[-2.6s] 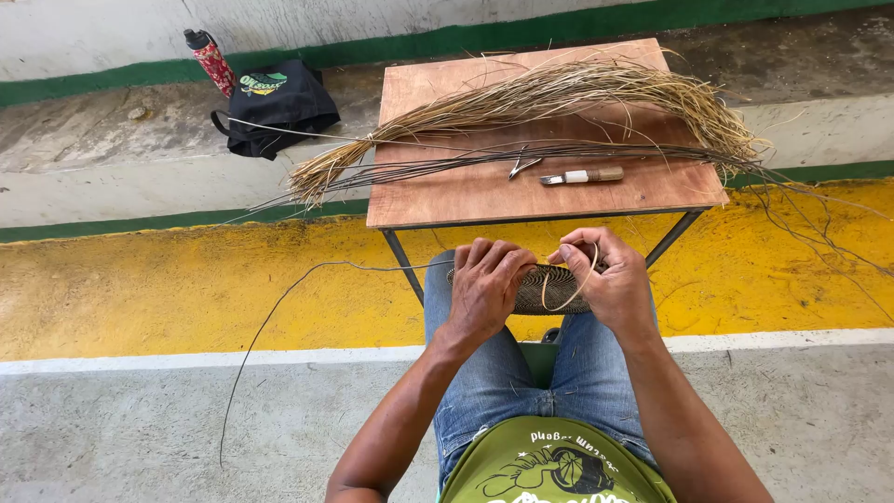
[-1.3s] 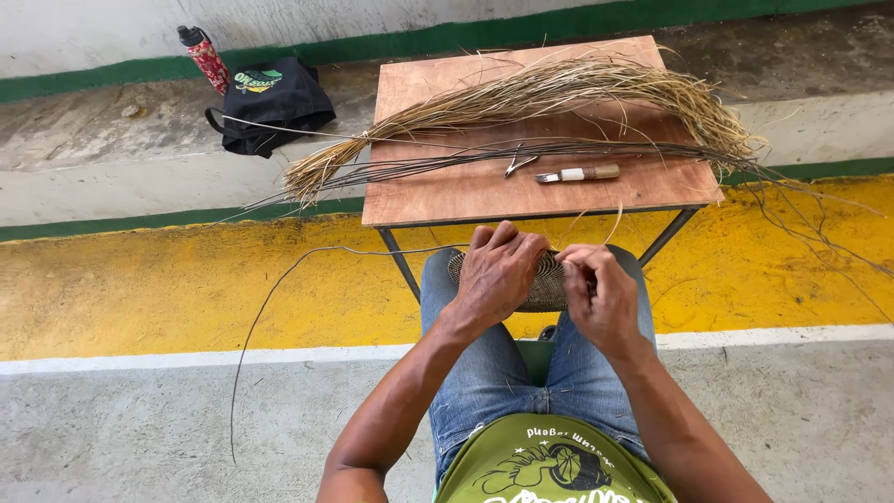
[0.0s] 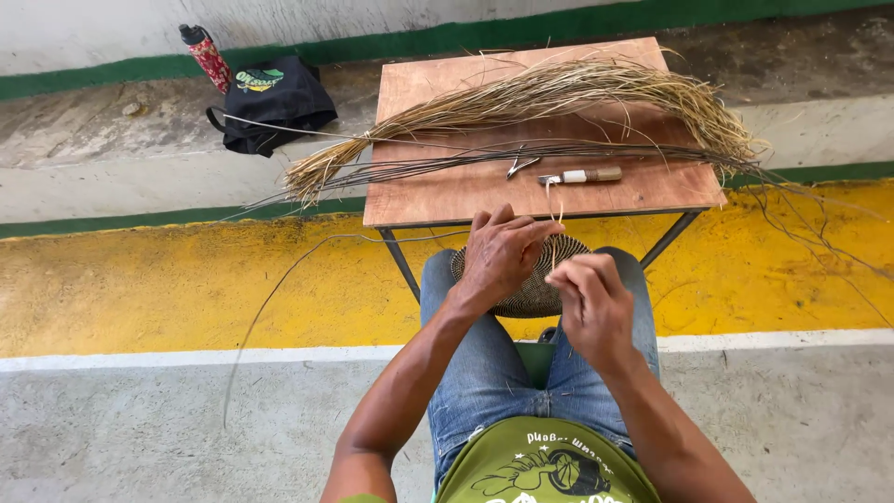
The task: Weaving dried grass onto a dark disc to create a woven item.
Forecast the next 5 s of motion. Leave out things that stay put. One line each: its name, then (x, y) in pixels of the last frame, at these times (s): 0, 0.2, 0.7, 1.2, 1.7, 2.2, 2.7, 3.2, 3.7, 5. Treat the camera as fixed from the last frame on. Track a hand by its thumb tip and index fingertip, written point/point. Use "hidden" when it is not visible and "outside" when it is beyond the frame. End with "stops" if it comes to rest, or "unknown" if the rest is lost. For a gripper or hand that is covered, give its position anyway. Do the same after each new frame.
dark woven disc: (527, 275) (528, 276) (527, 277) (529, 279) (529, 285) (530, 285) (530, 287) (530, 292) (522, 301) (532, 289)
pale dried grass strand: (555, 210) (556, 204) (628, 274) (602, 280) (593, 287) (585, 287) (579, 290) (574, 301) (565, 346) (578, 303)
left hand: (545, 241)/(559, 227) (542, 245)/(561, 226) (544, 245)/(561, 232) (540, 247)/(541, 233) (530, 258)/(529, 249) (533, 264)/(530, 255) (532, 267)/(530, 258) (530, 276)/(527, 265) (522, 315)/(508, 306) (522, 278)/(512, 273)
right hand: (554, 272)/(558, 271) (555, 272)/(569, 242) (665, 266)/(658, 277) (590, 220)/(588, 208) (575, 233)/(577, 224) (565, 240)/(568, 225) (557, 251)/(559, 229) (558, 262)/(560, 235) (549, 310)/(557, 300) (555, 279)/(571, 272)

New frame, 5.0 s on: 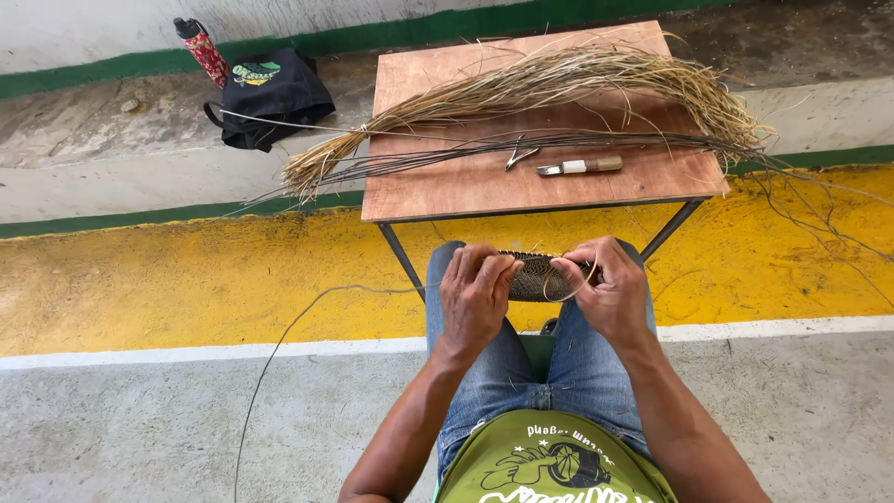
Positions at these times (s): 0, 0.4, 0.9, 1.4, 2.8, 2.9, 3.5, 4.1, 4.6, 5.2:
pale dried grass strand: (577, 289) (581, 294) (593, 301) (617, 248) (561, 190) (562, 192) (558, 205) (599, 284) (604, 264) (603, 265)
left hand: (520, 266)/(510, 261) (508, 267)/(503, 257) (508, 242)/(509, 243) (536, 235)/(531, 230) (543, 225)/(567, 211) (539, 230)/(566, 210) (545, 231)/(569, 213) (545, 234)/(555, 224) (539, 240)/(545, 229) (538, 245)/(545, 232)
right hand: (554, 266)/(570, 258) (558, 274)/(547, 255) (568, 281)/(548, 262) (584, 250)/(592, 235) (577, 228)/(584, 218) (568, 233)/(575, 222) (573, 236)/(576, 234) (663, 203)/(661, 193) (587, 214)/(587, 210) (584, 219)/(586, 219)

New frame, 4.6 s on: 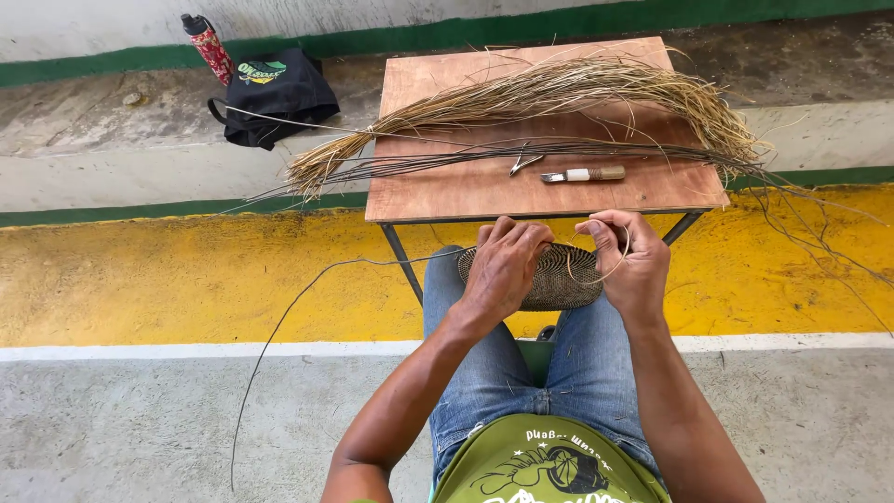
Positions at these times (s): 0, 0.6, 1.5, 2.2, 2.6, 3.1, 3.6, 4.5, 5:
pale dried grass strand: (609, 274) (608, 275) (595, 283) (595, 295) (593, 295) (622, 253) (623, 216) (583, 209) (576, 231)
left hand: (544, 248)/(550, 237) (543, 253)/(551, 240) (549, 258)/(554, 245) (542, 259)/(548, 246) (547, 259)/(541, 248) (559, 243)/(568, 229) (564, 248)/(566, 239) (562, 257)/(581, 236) (560, 261)/(580, 241)
right hand: (594, 224)/(593, 220) (591, 228)/(592, 229) (575, 242)/(568, 246) (567, 261)/(567, 248) (568, 265)/(568, 254) (589, 253)/(588, 240) (593, 229)/(598, 229) (570, 260)/(581, 250) (581, 260)/(584, 262)

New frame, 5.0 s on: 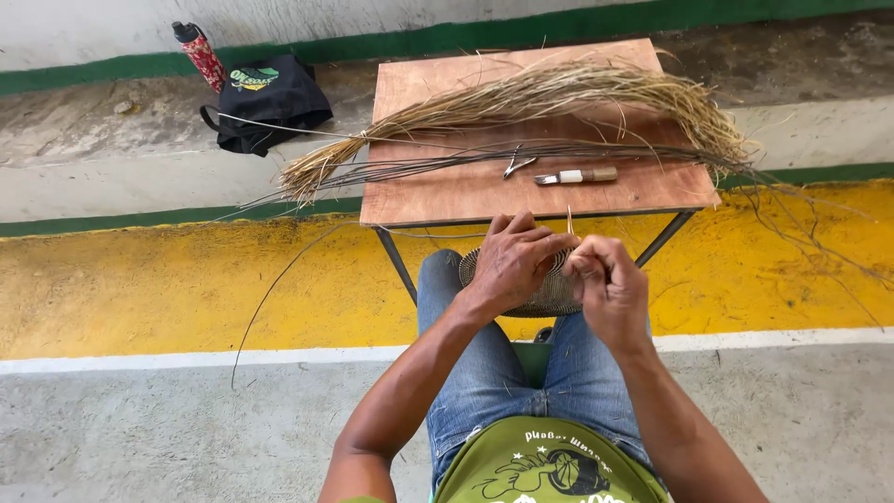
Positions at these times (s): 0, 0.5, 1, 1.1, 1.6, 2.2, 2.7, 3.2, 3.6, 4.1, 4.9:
dark woven disc: (529, 279) (535, 280) (532, 280) (533, 280) (532, 283) (530, 287) (538, 306) (536, 305) (536, 306) (534, 282) (537, 281)
pale dried grass strand: (570, 228) (638, 284) (590, 280) (596, 280) (592, 286) (596, 278) (600, 337) (586, 337) (597, 330) (599, 254) (584, 200)
left hand: (555, 257)/(574, 238) (556, 262)/(572, 244) (541, 255)/(544, 245) (540, 255)/(544, 246) (544, 262)/(547, 249) (547, 273)/(546, 264) (523, 310)/(517, 303) (529, 328)/(511, 308) (532, 314)/(515, 304) (545, 258)/(551, 244) (545, 255)/(573, 240)
right hand: (576, 256)/(579, 258) (723, 272)/(727, 283) (586, 234)/(585, 224) (582, 233)/(582, 225) (572, 251)/(571, 246) (569, 265)/(566, 261) (575, 321)/(572, 308) (569, 318)/(568, 303) (577, 315)/(584, 302) (573, 263)/(573, 253) (569, 223)/(574, 223)

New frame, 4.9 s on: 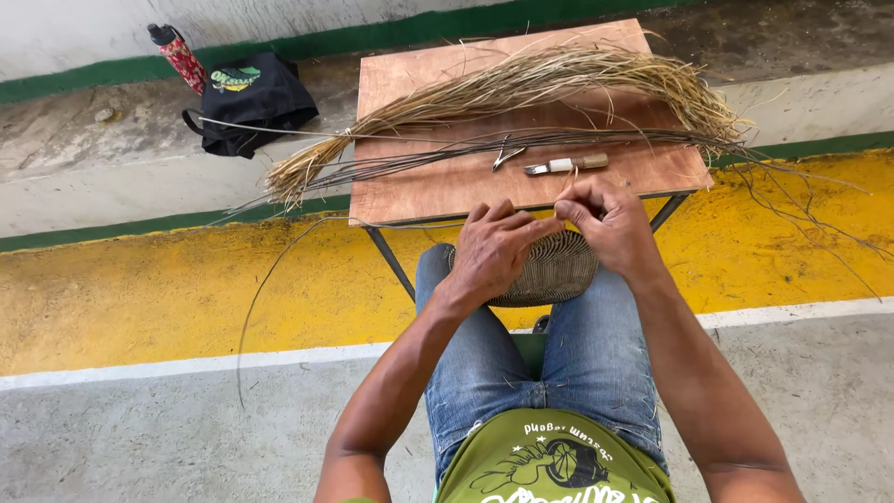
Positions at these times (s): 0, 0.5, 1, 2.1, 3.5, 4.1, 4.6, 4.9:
dark woven disc: (528, 267) (522, 264) (524, 264) (525, 270) (529, 287) (532, 291) (531, 272) (530, 268)
pale dried grass strand: (573, 182) (550, 191) (581, 233) (583, 265) (588, 320) (581, 322) (603, 252) (603, 216)
left hand: (536, 240)/(562, 223) (533, 229)/(556, 209) (537, 234)/(563, 216) (529, 245)/(528, 236) (541, 295)/(509, 284) (546, 301)/(519, 295) (551, 243)/(551, 234) (555, 241)/(549, 232)
right hand: (558, 206)/(563, 205) (559, 230)/(559, 229) (617, 225)/(618, 221) (568, 222)/(573, 217) (562, 297)/(562, 282) (560, 299)/(560, 285) (573, 254)/(575, 243) (576, 241)/(582, 233)

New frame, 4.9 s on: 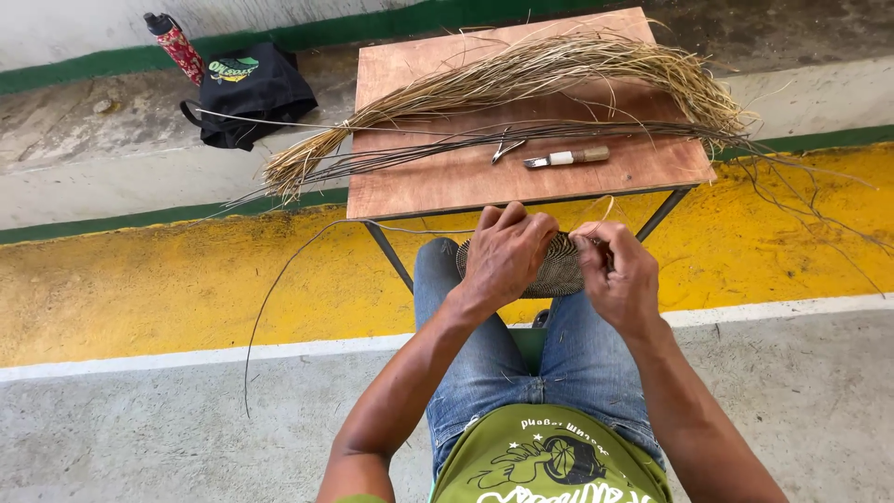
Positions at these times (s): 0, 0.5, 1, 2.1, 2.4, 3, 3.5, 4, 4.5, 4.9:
pale dried grass strand: (605, 212) (594, 192) (576, 199) (597, 281) (601, 267) (600, 277) (609, 279) (580, 302) (571, 217) (584, 236)
blue-handled awl: hidden (627, 273) hidden (630, 294) (627, 300) (621, 310) (617, 317) (615, 331) (571, 322) (563, 330)
left hand: (556, 238)/(550, 229) (552, 245)/(585, 227) (546, 240)/(571, 219) (557, 251)/(553, 242) (550, 256)/(555, 241) (550, 261)/(553, 247) (551, 266)/(554, 251) (550, 268)/(541, 258) (536, 257)/(526, 253) (542, 273)/(533, 265)
right hand: (577, 238)/(583, 230) (585, 212)/(591, 208) (564, 238)/(571, 231) (635, 228)/(633, 215) (587, 233)/(588, 224) (585, 243)/(587, 240) (584, 250)/(574, 254) (615, 264)/(610, 259) (559, 344)/(557, 311) (564, 299)/(555, 280)

